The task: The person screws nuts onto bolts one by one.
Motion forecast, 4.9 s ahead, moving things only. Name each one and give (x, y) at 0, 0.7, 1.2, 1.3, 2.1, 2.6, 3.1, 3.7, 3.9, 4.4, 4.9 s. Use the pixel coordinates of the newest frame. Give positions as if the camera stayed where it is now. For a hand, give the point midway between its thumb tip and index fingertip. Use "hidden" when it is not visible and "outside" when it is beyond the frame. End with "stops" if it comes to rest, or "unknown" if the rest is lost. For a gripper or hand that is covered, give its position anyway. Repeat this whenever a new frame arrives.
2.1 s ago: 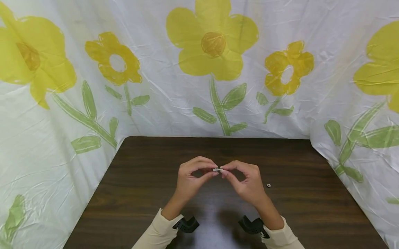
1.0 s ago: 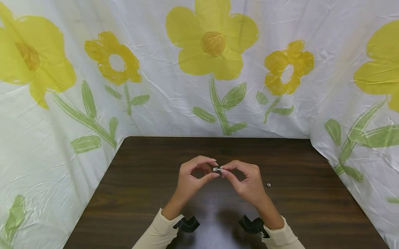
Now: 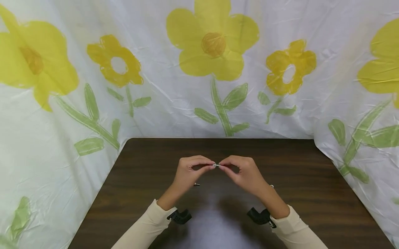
short silver bolt with nut: (216, 165) (218, 169) (219, 174) (218, 174) (217, 178) stops
left hand: (211, 167) (215, 169) (216, 174) (216, 176) (214, 178) (216, 173) (228, 173) (245, 175) (247, 176) (255, 180) (258, 181)
right hand: (216, 168) (219, 171) (219, 175) (219, 176) (217, 180) (220, 178) (237, 177) (258, 182) (264, 182) (272, 187) (269, 187)

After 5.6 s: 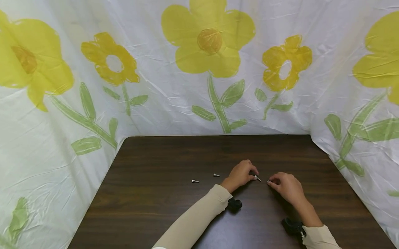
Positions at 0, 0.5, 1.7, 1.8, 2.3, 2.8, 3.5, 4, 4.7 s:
long silver bolt: (258, 178) (258, 179) (253, 173) (252, 172) (246, 169) (238, 171) (228, 166) (223, 164) (224, 159)
silver hex nut: (269, 182) (271, 179) (266, 176) (264, 175) (254, 172) (244, 172) (233, 167) (229, 164) (230, 159)
left hand: (256, 177) (254, 177) (249, 172) (248, 171) (242, 169) (233, 171) (222, 167) (218, 164) (219, 161)
right hand: (266, 183) (268, 180) (263, 177) (261, 176) (252, 173) (240, 175) (228, 170) (226, 167) (227, 161)

